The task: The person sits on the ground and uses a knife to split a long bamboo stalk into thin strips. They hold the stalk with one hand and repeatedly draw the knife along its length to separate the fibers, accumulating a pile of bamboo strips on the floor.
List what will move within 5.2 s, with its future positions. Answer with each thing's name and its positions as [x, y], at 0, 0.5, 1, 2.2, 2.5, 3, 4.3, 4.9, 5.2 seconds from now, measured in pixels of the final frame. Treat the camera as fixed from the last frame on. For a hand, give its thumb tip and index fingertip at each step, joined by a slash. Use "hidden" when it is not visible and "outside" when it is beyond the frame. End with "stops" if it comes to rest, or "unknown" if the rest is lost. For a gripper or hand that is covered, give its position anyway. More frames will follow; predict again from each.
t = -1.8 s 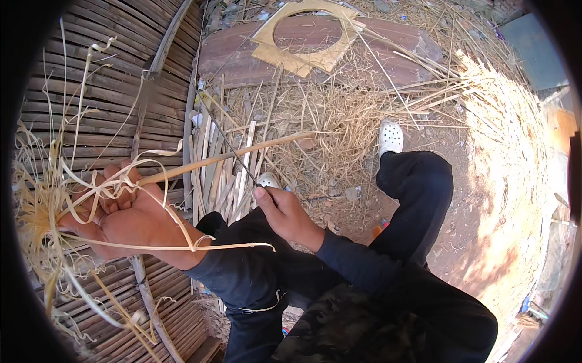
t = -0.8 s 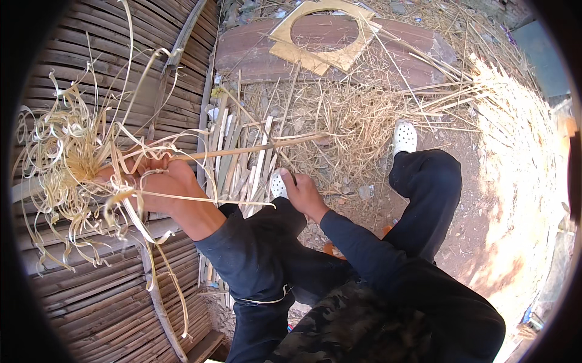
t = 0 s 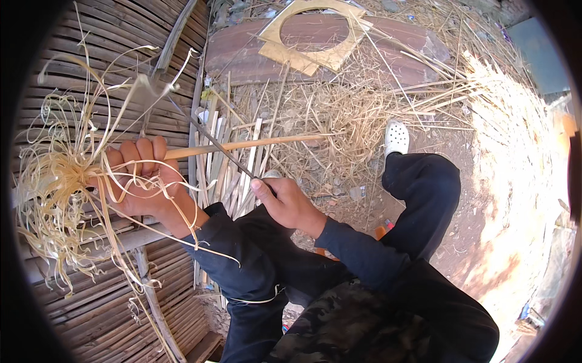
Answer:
long bamboo strip: [191, 152] [194, 157] [188, 156] [183, 171] [179, 164] [187, 155] [182, 162] [185, 158] [189, 156]
large black knife: [223, 151] [261, 141] [263, 140] [209, 164] [209, 160] [269, 151] [261, 152] [285, 143] [284, 152]
left hand: [91, 170]/[124, 175] [141, 253]/[173, 242] [160, 286]/[189, 271] [79, 242]/[105, 227] [72, 221]/[96, 208] [86, 177]/[110, 165] [83, 168]/[109, 181] [79, 181]/[110, 186] [82, 175]/[111, 181]
right hand: [263, 177]/[273, 193] [277, 164]/[286, 183] [272, 166]/[284, 188] [243, 202]/[255, 216] [234, 193]/[247, 209] [270, 173]/[279, 191] [270, 175]/[279, 189] [280, 169]/[285, 184] [285, 172]/[290, 186]

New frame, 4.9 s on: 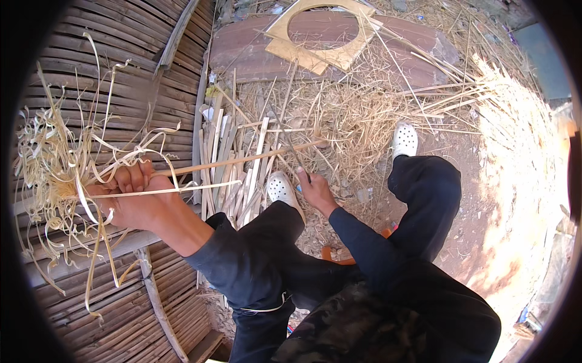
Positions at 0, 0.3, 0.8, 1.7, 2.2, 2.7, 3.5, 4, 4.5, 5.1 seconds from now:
long bamboo strip: [191, 169] [194, 167] [198, 166] [197, 196] [197, 193] [196, 189] [197, 185] [195, 186] [194, 193] [183, 200]
large black knife: [293, 148] [291, 156] [305, 152] [266, 184] [257, 186] [300, 172] [305, 155] [312, 156] [324, 159] [339, 166]
left hand: [79, 198]/[112, 202] [82, 191]/[113, 196] [83, 183]/[110, 193] [100, 226]/[120, 222] [102, 224]/[121, 220] [100, 224]/[121, 226] [96, 214]/[117, 217] [98, 213]/[113, 212] [94, 228]/[109, 229] [99, 231]/[111, 226]
right hand: [288, 174]/[292, 189] [292, 177]/[297, 191] [314, 170]/[319, 185] [289, 206]/[299, 209] [283, 210]/[294, 212] [301, 190]/[308, 194] [313, 179]/[320, 185] [327, 177]/[333, 182] [330, 173]/[336, 180] [344, 183]/[350, 187]

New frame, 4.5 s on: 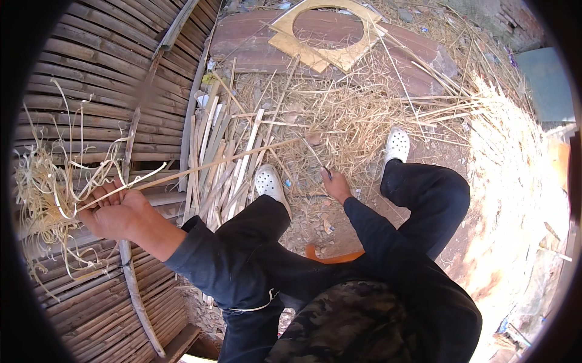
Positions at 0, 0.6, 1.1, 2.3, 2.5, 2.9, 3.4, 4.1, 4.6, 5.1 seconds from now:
long bamboo strip: [186, 172] [174, 178] [178, 176] [175, 173] [178, 169] [176, 168] [145, 188] [291, 78] [343, 2] [372, 32]
large black knife: [316, 156] [330, 164] [308, 158] [323, 170] [320, 161] [327, 161] [319, 135] outside outside outside
left hand: [75, 200]/[90, 203] [79, 205]/[93, 200] [77, 209]/[92, 193] [74, 195]/[97, 196] [78, 190]/[103, 193] [76, 193]/[102, 198] [84, 228]/[108, 227] [221, 194]/[247, 177] unknown
right hand: [321, 170]/[326, 178] [334, 181]/[339, 186] [315, 176]/[320, 182] [327, 176]/[329, 184] [325, 172]/[326, 180] [326, 175]/[329, 183] [322, 170]/[317, 184] [350, 4]/[335, 20] [317, 55]/[326, 55] [350, 57]/[348, 64]

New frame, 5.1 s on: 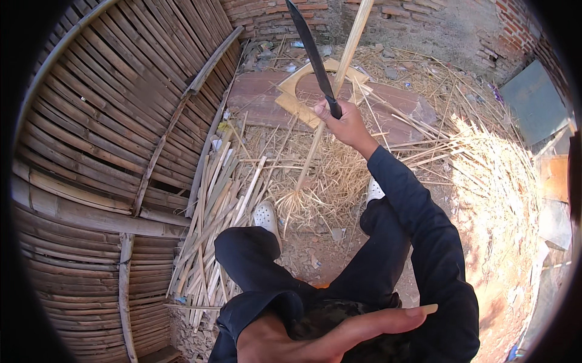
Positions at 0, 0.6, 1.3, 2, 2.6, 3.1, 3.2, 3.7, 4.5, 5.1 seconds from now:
long bamboo strip: [335, 91] [332, 92] [272, 95] [268, 106] [263, 103] [241, 101] [244, 97] [248, 103] [233, 98] [245, 100]
large black knife: [316, 64] [300, 90] [344, 62] [334, 81] [298, 187] [295, 170] [295, 170] [297, 172] [308, 179] [310, 174]
left hand: outside [218, 123]/[215, 104] [285, 119]/[286, 118] [275, 102]/[275, 99] [270, 99]/[276, 107] [249, 98]/[257, 108] [251, 95]/[261, 106] [251, 99]/[263, 119] [236, 97]/[250, 116] [253, 95]/[264, 117]
right hand: [319, 108]/[321, 113] [314, 126]/[316, 126] [330, 111]/[332, 109] [334, 122]/[337, 129] [297, 196]/[298, 205] [295, 196]/[296, 201] [296, 195]/[297, 201] [298, 194]/[298, 200] [312, 198]/[314, 208] [314, 187]/[316, 200]

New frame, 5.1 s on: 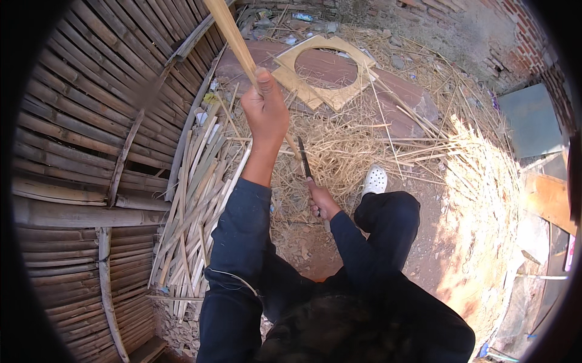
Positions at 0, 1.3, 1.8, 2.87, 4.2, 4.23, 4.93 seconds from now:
long bamboo strip: [254, 77] [268, 77] [251, 81] [296, 91] [271, 86] [273, 83] [275, 91]
large black knife: [306, 163] [315, 167] [307, 170] [310, 183] [318, 130] [310, 152] [321, 125]
left hand: [267, 72]/[275, 101] [279, 72]/[284, 105] [266, 76]/[280, 110] [298, 73]/[298, 103] [284, 76]/[290, 106] [284, 75]/[290, 106] [284, 85]/[286, 114]
right hand: [310, 178]/[311, 192] [308, 200]/[308, 209] [312, 186]/[307, 204] [310, 187]/[313, 196] [314, 172]/[310, 182] [311, 176]/[308, 184] [318, 164]/[310, 176]

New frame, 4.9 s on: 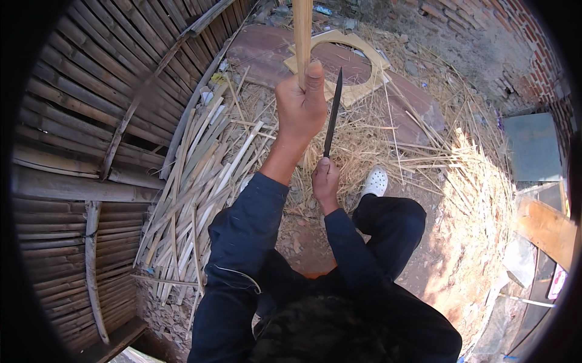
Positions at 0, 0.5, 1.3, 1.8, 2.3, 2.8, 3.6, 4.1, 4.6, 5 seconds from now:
long bamboo strip: [303, 73] [318, 67] [317, 70] [271, 65] [256, 50] [259, 54] [177, 119] [218, 78] [255, 58] [273, 61]
large black knife: [333, 118] [322, 148] [314, 167] [320, 131] [315, 173] [312, 156] [367, 170] [350, 154] [329, 155] [313, 158]
left hand: [316, 67]/[309, 98] [334, 71]/[323, 101] [332, 65]/[321, 95] [283, 56]/[281, 88] [263, 46]/[272, 81] [259, 45]/[269, 80] [68, 123]/[122, 119] [189, 72]/[233, 87] [264, 51]/[273, 74] [286, 53]/[283, 73]
right hand: [325, 157]/[314, 168] [327, 161]/[318, 181] [320, 173]/[315, 192] [315, 162]/[314, 168] [322, 185]/[315, 199] [309, 182]/[308, 185] [358, 188]/[341, 196] [344, 178]/[335, 192] [324, 185]/[319, 199] [309, 188]/[306, 195]

